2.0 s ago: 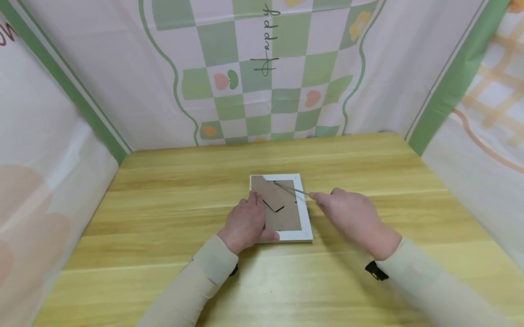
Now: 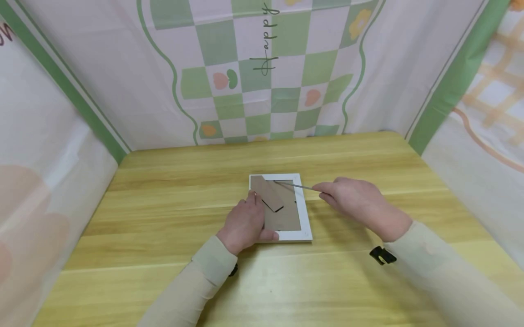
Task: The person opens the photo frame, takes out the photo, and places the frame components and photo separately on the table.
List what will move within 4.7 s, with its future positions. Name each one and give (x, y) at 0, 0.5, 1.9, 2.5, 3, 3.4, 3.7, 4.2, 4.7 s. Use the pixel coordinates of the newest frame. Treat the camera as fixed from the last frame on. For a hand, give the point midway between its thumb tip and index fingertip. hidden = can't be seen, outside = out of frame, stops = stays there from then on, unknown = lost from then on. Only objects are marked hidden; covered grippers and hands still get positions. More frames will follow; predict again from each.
long screwdriver with black handle: (312, 189) (311, 186) (311, 172) (312, 179) (314, 186) (312, 184) (311, 183) (310, 180) (310, 176)
right hand: (329, 193) (328, 191) (328, 171) (329, 180) (332, 189) (330, 189) (329, 186) (326, 182) (326, 179)

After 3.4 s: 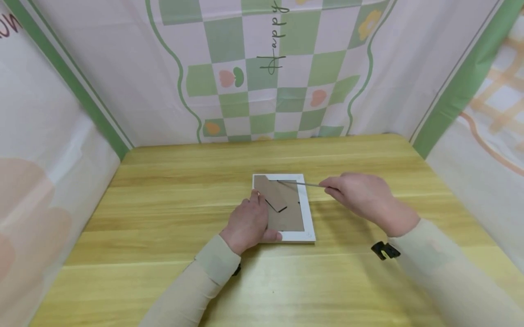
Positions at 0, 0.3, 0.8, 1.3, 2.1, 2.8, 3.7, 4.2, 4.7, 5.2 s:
long screwdriver with black handle: (317, 185) (316, 184) (315, 181) (315, 177) (316, 175) (316, 172) (320, 179) (317, 182) (316, 178) (314, 171)
right hand: (335, 191) (334, 188) (332, 183) (331, 180) (332, 176) (332, 172) (337, 182) (333, 184) (334, 180) (330, 171)

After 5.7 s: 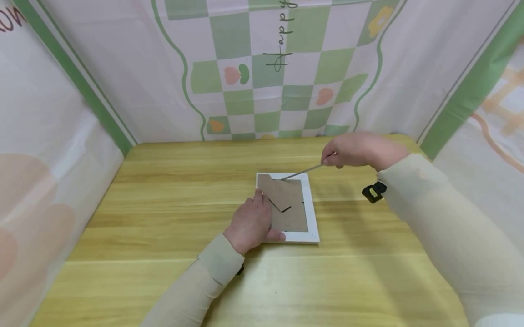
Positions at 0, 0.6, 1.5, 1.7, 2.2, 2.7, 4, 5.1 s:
long screwdriver with black handle: (318, 166) (318, 163) (319, 161) (319, 161) (323, 167) (329, 168) (324, 180) (323, 183)
left hand: (285, 216) (285, 215) (285, 215) (285, 216) (286, 216) (286, 217) (285, 228) (275, 222)
right hand: (334, 166) (333, 161) (333, 158) (334, 159) (341, 165) (343, 168) (341, 185) (339, 188)

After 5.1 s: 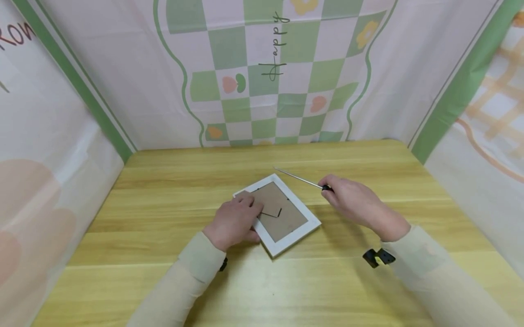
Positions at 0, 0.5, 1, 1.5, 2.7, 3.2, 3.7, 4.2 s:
long screwdriver with black handle: (317, 185) (317, 187) (317, 188) (316, 190) (318, 192) (320, 194) (319, 195) (315, 200)
left hand: (271, 223) (271, 227) (273, 227) (274, 226) (282, 227) (282, 226) (284, 219) (283, 219)
right hand: (332, 190) (334, 191) (334, 192) (333, 194) (334, 196) (335, 198) (336, 199) (333, 205)

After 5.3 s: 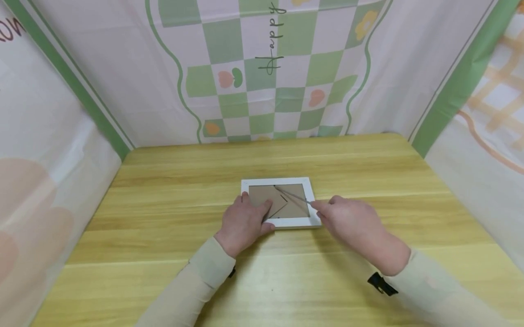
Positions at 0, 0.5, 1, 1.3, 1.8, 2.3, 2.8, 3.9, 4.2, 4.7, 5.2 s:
long screwdriver with black handle: (309, 203) (307, 206) (311, 194) (312, 198) (307, 204) (306, 206) (307, 187) (312, 178) (312, 195) (309, 192) (310, 183)
right hand: (326, 210) (322, 212) (325, 197) (329, 202) (324, 210) (321, 210) (319, 190) (327, 183) (327, 197) (326, 195) (326, 184)

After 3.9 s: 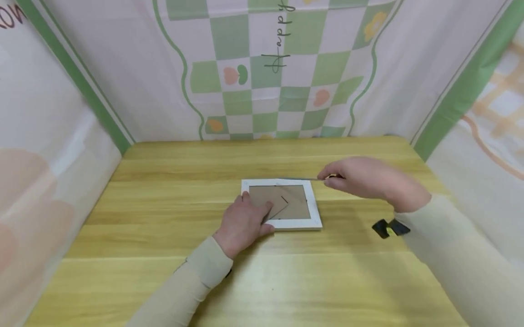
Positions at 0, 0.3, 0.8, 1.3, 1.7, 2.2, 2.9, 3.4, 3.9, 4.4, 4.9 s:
long screwdriver with black handle: (316, 179) (315, 196) (313, 192) (313, 183) (313, 177) (313, 176) (313, 186) (313, 181) (313, 177) stops
right hand: (331, 184) (330, 198) (330, 196) (329, 185) (328, 177) (329, 176) (330, 188) (329, 183) (330, 176) stops

